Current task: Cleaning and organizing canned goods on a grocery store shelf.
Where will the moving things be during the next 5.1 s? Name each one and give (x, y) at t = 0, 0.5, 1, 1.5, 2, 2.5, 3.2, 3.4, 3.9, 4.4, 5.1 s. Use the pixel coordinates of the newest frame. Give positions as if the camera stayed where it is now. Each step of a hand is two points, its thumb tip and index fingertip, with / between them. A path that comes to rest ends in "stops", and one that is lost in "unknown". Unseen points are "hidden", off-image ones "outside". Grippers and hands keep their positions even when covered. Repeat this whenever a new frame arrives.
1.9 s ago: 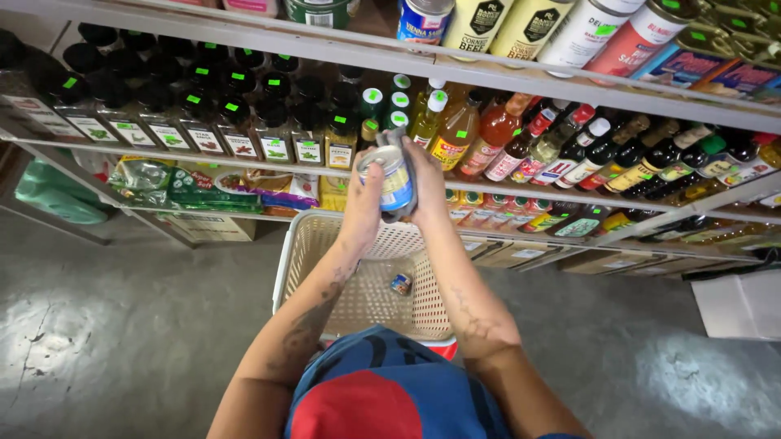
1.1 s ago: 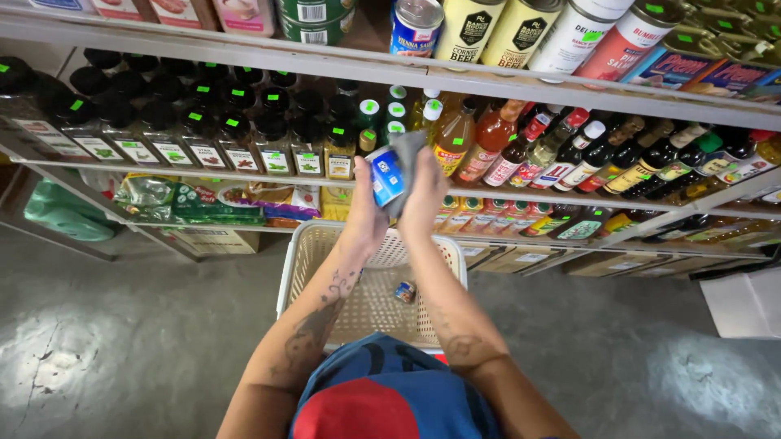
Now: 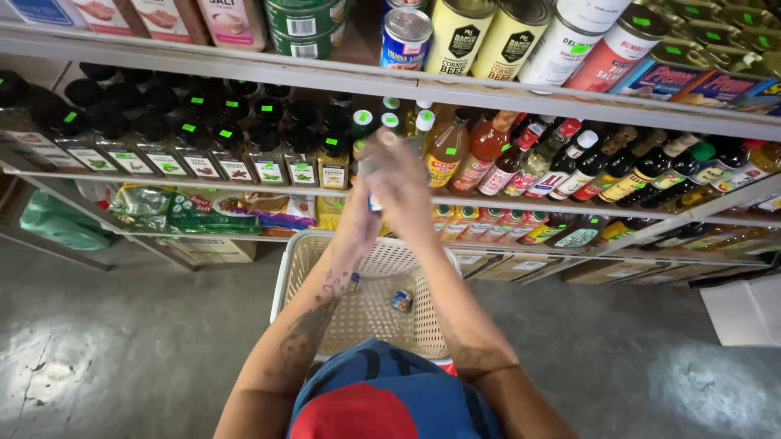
blue Vienna sausage can: (376, 189) (379, 179) (382, 168) (385, 158) (433, 6) outside outside outside outside hidden hidden
blue Vienna sausage can: (402, 300) (402, 300) (402, 300) (402, 300) (402, 300) (402, 300) (402, 300) (402, 300) (402, 300) (402, 300) (394, 274)
grey cleaning cloth: (388, 156) (392, 162) (401, 160) (425, 183) (448, 69) (432, 50) (436, 80) (436, 79) (441, 55) (432, 235) (405, 282)
left hand: (359, 159)/(388, 172) (367, 169)/(379, 160) (393, 192)/(366, 128) (406, 187)/(363, 116) (434, 47)/outside outside (423, 9)/outside (425, 9)/outside (425, 3)/outside (417, 228)/(421, 209) (375, 306)/(377, 300)
right hand: (378, 152)/(387, 134) (377, 163)/(372, 157) (377, 177)/(379, 176) (412, 167)/(415, 152) (424, 58)/(463, 18) (432, 28)/(437, 4) (446, 59)/(441, 14) (442, 60)/(437, 20) (444, 56)/(441, 18) (431, 210)/(428, 212) (392, 287)/(394, 261)

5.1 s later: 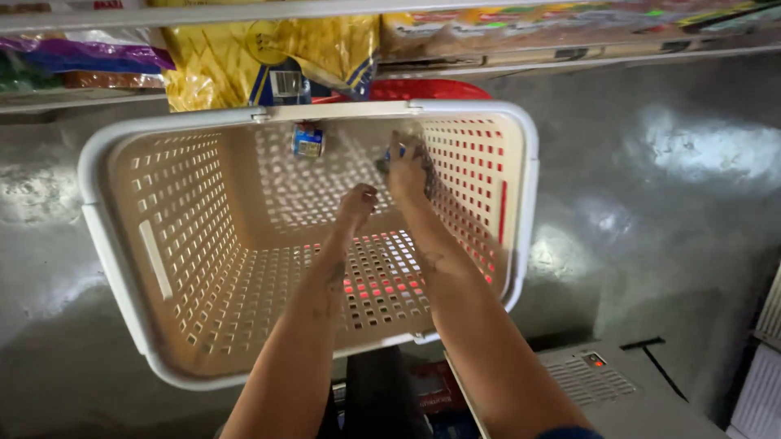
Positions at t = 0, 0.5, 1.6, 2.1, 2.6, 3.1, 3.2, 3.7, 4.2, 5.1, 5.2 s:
blue Vienna sausage can: (395, 155) (352, 163) (136, 47) (138, 58) hidden outside outside hidden hidden hidden hidden
grey cleaning cloth: (412, 166) (364, 174) (282, 55) hidden hidden hidden hidden hidden hidden hidden hidden
left hand: (372, 201)/(376, 192) (351, 158)/(349, 169) unknown
right hand: (394, 174)/(395, 134) (367, 187)/(345, 142) unknown

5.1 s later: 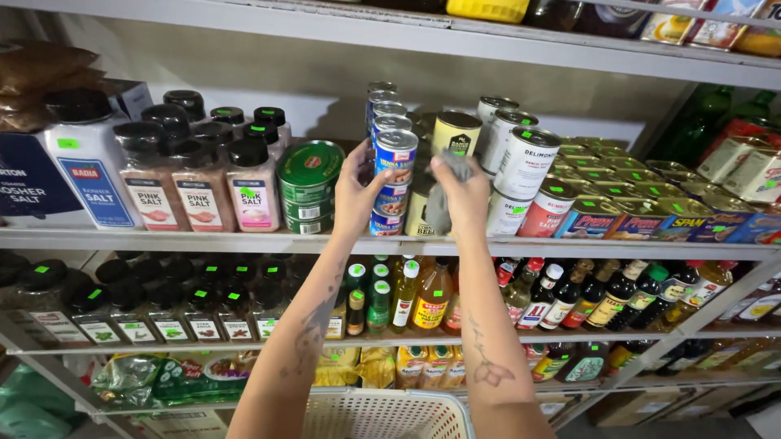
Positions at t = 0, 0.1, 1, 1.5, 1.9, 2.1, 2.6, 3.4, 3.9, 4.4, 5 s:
blue Vienna sausage can: outside outside outside outside outside outside (311, 414) (287, 346) (271, 306) (286, 293) (326, 281)
grey cleaning cloth: (444, 189) (435, 197) (418, 200) (424, 291) (398, 438) outside (372, 425) (364, 361) (343, 309) (344, 286) (382, 284)
left hand: (395, 174)/(369, 143) (396, 173)/(373, 147) (401, 176)/(379, 154) (395, 272)/(394, 255) (365, 422)/(365, 422) outside (368, 424)/(366, 429) (362, 398)/(344, 357) (328, 334)/(308, 295) (339, 319)/(323, 281) (367, 303)/(346, 269)
right hand: (425, 163)/(440, 158) (418, 176)/(429, 166) (402, 191)/(416, 141) (416, 285)/(433, 265) (382, 428)/(392, 415) (380, 431)/(388, 425) (365, 403)/(368, 402) (360, 364)/(351, 343) (329, 315)/(335, 298) (331, 294)/(335, 284) (377, 280)/(380, 284)

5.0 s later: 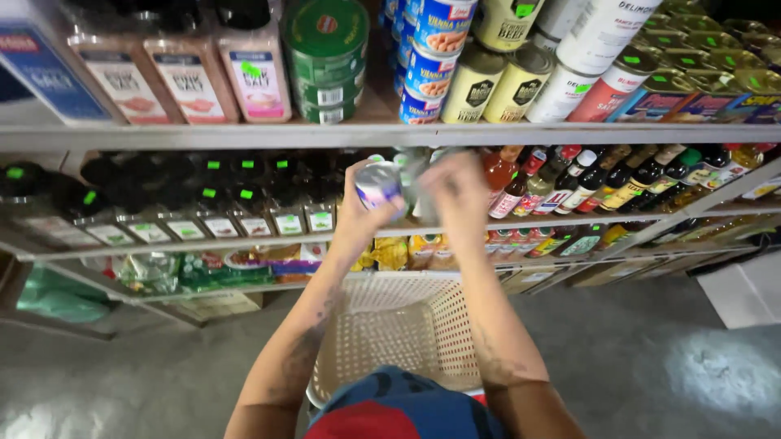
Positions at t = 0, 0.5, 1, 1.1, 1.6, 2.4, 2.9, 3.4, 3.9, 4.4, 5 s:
blue Vienna sausage can: (379, 189) (413, 206) (425, 195) (415, 189) (402, 182) (415, 193) (412, 197) (418, 203) (409, 174) outside outside
grey cleaning cloth: (422, 183) (427, 183) (467, 165) (468, 179) (424, 200) (426, 206) (433, 193) (444, 187) (439, 179) (521, 5) outside
left hand: (397, 199)/(371, 162) (392, 184)/(385, 170) (417, 189)/(410, 180) (433, 200)/(402, 169) (419, 188)/(391, 164) (385, 168)/(405, 164) (411, 175)/(405, 163) (425, 183)/(408, 163) (428, 182)/(404, 155) outside outside
right hand: (417, 179)/(419, 182) (425, 157)/(409, 165) (484, 153)/(461, 167) (468, 165)/(461, 155) (428, 170)/(415, 155) (436, 174)/(425, 146) (445, 167)/(428, 158) (455, 165)/(441, 169) (445, 158)/(437, 142) outside outside

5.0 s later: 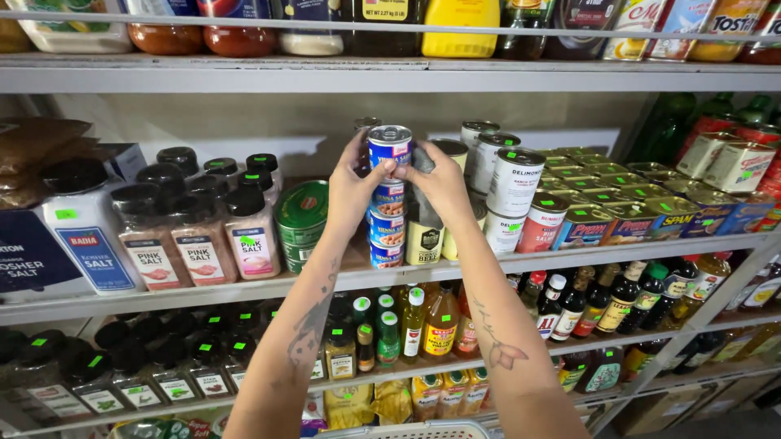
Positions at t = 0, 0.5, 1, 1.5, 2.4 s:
grey cleaning cloth: (421, 165) (417, 186) (416, 220) (321, 251) (329, 254)
left hand: (395, 162)/(366, 134) (406, 166)/(374, 130) (368, 195)/(336, 160) (304, 265)/(294, 233) (309, 265)/(293, 238)
right hand: (392, 170)/(406, 145) (384, 200)/(405, 171) (391, 210)/(400, 195) (318, 265)/(317, 223) (305, 254)/(322, 218)

